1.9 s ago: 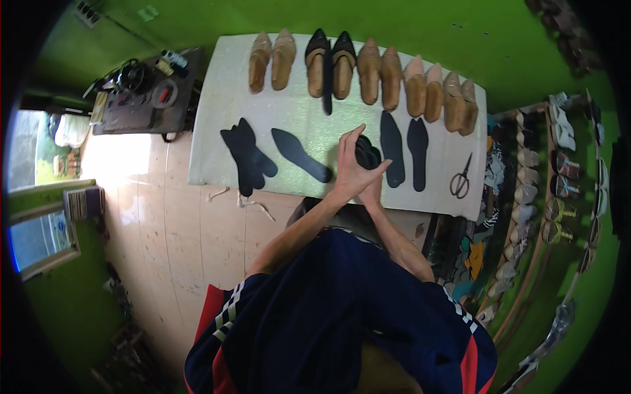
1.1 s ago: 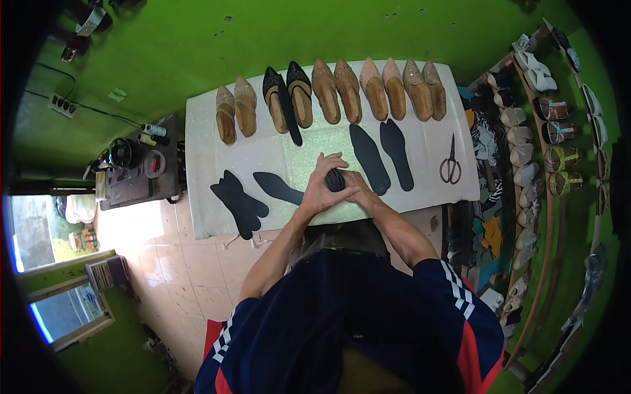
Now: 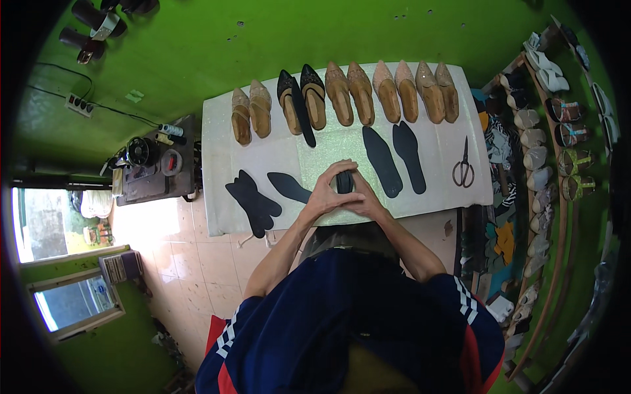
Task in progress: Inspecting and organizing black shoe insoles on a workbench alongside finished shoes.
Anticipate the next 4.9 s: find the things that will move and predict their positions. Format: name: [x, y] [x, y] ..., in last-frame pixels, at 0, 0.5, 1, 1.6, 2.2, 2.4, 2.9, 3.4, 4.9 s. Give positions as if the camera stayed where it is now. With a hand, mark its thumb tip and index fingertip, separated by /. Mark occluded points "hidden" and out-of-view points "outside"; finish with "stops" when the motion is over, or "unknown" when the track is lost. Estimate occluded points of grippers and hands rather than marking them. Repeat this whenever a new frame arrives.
stack of black insoles: [344, 182] [363, 167] [355, 184] [365, 179] [359, 188] [355, 188] [342, 189] [352, 182] [343, 172]
left hand: [362, 199]/[357, 166] [321, 152]/[324, 144] [341, 185]/[338, 188] [318, 170]/[317, 175] [301, 178]/[265, 176] [297, 184]/[267, 177] [328, 166]/[321, 166] [332, 164]/[324, 160] [317, 178]/[321, 182]
right hand: [339, 202]/[343, 167] [355, 175]/[359, 162] [363, 166]/[354, 166] [366, 165]/[356, 172] [357, 184]/[349, 187] [355, 186]/[345, 188] [343, 191]/[339, 192] [351, 183]/[345, 184] [337, 181]/[338, 171]

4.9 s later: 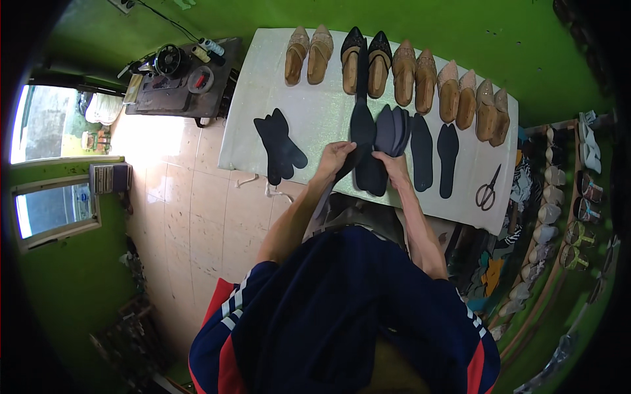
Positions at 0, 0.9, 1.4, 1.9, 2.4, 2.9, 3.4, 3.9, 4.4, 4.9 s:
stack of black insoles: [383, 148] [386, 160] [379, 155] [379, 164] [377, 176] [376, 187] [389, 187] [415, 184] [408, 190] [425, 183]
thin pile of black insoles: [448, 160] [448, 160] [448, 160] [448, 160] [449, 163] [450, 160] [482, 177] [488, 180] stops
black pointed insole: [350, 163] [331, 145] stops
left hand: [354, 144]/[356, 149] [296, 131]/[293, 136] [355, 132]/[356, 131] [376, 150]/[387, 155] [369, 164]/[385, 165] [368, 184]/[383, 174] [390, 182]/[393, 180] [419, 184]/[417, 178] [407, 182]/[418, 185] [424, 183]/[424, 177]
right hand: [375, 154]/[377, 145] [389, 149]/[376, 156] [372, 168]/[386, 150] [408, 159]/[413, 156] [446, 173]/[450, 170] [442, 171]/[454, 165] [462, 183]/[479, 178] [447, 184]/[437, 179] [457, 184]/[460, 176] [441, 185]/[436, 180]

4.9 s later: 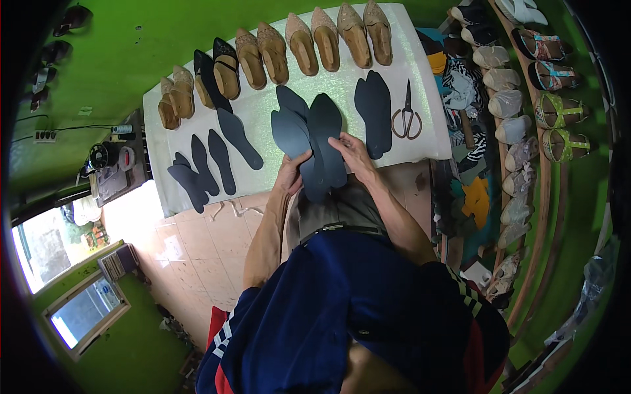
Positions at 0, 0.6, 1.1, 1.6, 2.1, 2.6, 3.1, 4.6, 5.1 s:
stack of black insoles: [314, 148] [325, 142] [323, 139] [328, 137] [317, 141] [298, 160] [319, 146] [354, 117] [358, 117]
left hand: [309, 149]/[312, 142] [311, 144]/[317, 138] [304, 147]/[306, 138] [297, 142]/[299, 139] [302, 147]/[306, 141] [287, 158]/[290, 152] [302, 155]/[299, 146] [327, 122]/[335, 124] [336, 113]/[343, 119]
right hand: [329, 141]/[328, 138] [339, 142]/[342, 129] [348, 139]/[345, 127] [348, 134]/[348, 124] [337, 137]/[338, 126] [374, 126]/[375, 127] [336, 145]/[346, 134] [353, 123]/[374, 112] [351, 115]/[383, 111]

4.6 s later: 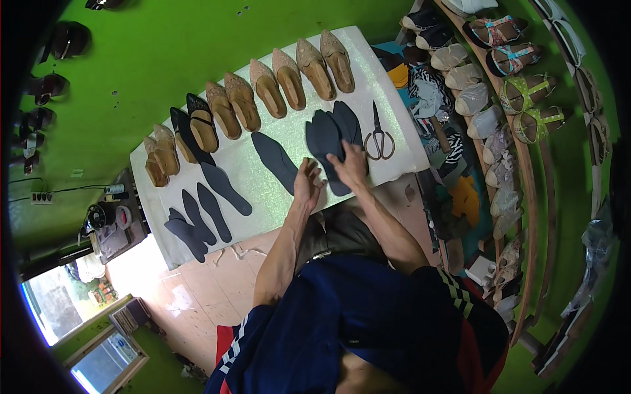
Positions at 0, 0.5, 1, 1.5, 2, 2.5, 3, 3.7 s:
stack of black insoles: [328, 150] [333, 148] [322, 144] [337, 142] [345, 148] [339, 151] stops
black pointed insole: [225, 188] [225, 188] [225, 188] [225, 188] [225, 188] [225, 188] [230, 188] [238, 192]
left hand: [304, 159]/[312, 159] [311, 149]/[320, 152] [315, 155]/[317, 156] [354, 159]/[319, 130] [290, 199]/[274, 192] [241, 235]/[227, 237] [243, 229]/[233, 227] [243, 232]/[241, 224]
right hand: [329, 155]/[347, 140] [326, 147]/[356, 136] [331, 161]/[335, 137] [333, 156]/[331, 147] [347, 156]/[355, 139] [262, 199]/[261, 187] [251, 203]/[254, 198] [259, 209]/[259, 199]

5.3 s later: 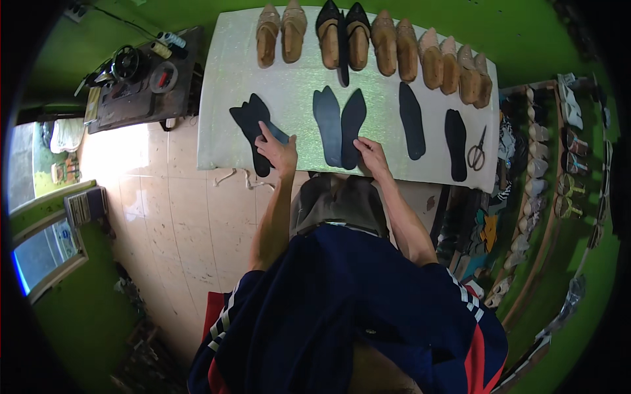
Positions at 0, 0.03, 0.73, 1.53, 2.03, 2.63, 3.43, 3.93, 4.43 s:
small pile of black insoles: [256, 131] [258, 131] [261, 133] [291, 130] [296, 126] [302, 112] [306, 108] stops
black pointed insole: [352, 127] [357, 130] [376, 135] [382, 128] stops
left hand: [293, 138]/[259, 125] [293, 138]/[258, 125] [334, 164]/[318, 141] [288, 141]/[281, 129] [291, 132]/[288, 129] [294, 116]/[296, 116] [268, 51]/[256, 52] [261, 45]/[247, 44] [260, 124]/[241, 114]
right hand: [354, 143]/[358, 137] [357, 143]/[359, 138] [374, 141]/[389, 123] [349, 138]/[351, 130] [324, 144]/[326, 130] [311, 132]/[317, 124] [332, 99]/[343, 90] [359, 106]/[369, 101] [405, 83]/[416, 83]

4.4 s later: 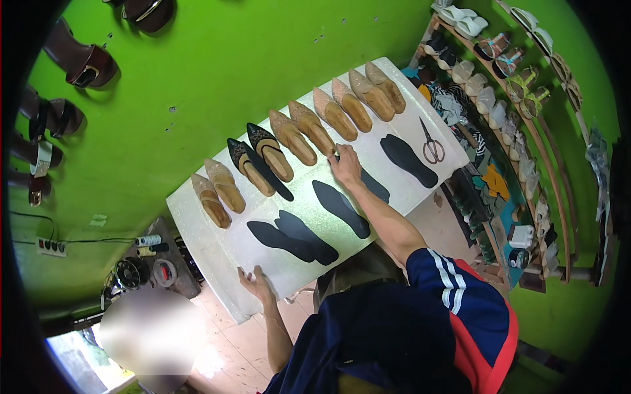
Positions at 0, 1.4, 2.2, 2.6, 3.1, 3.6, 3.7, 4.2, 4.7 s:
pair of black pointed mules: [260, 160] [260, 160] [260, 160] [257, 156] [274, 175] [395, 150] stops
pair of pale pink pointed mules: [342, 109] [342, 109] [342, 109] [342, 109] [342, 109] [342, 109] [342, 109] [335, 111] [283, 134]
left hand: [256, 267]/[238, 267] [350, 126]/[335, 122] [233, 203]/[217, 207] [256, 230]/[239, 225] [252, 239]/[238, 234] [319, 159]/[309, 154] [345, 143]/[335, 138] [350, 114]/[338, 120] [289, 149]/[286, 156]
right hand: [330, 156]/[338, 146] [352, 121]/[361, 110] [256, 197]/[258, 185] [261, 178]/[272, 162] [289, 194]/[300, 181] [407, 175]/[415, 168] [408, 174]/[416, 168] [409, 174]/[417, 167] [410, 164]/[416, 155]

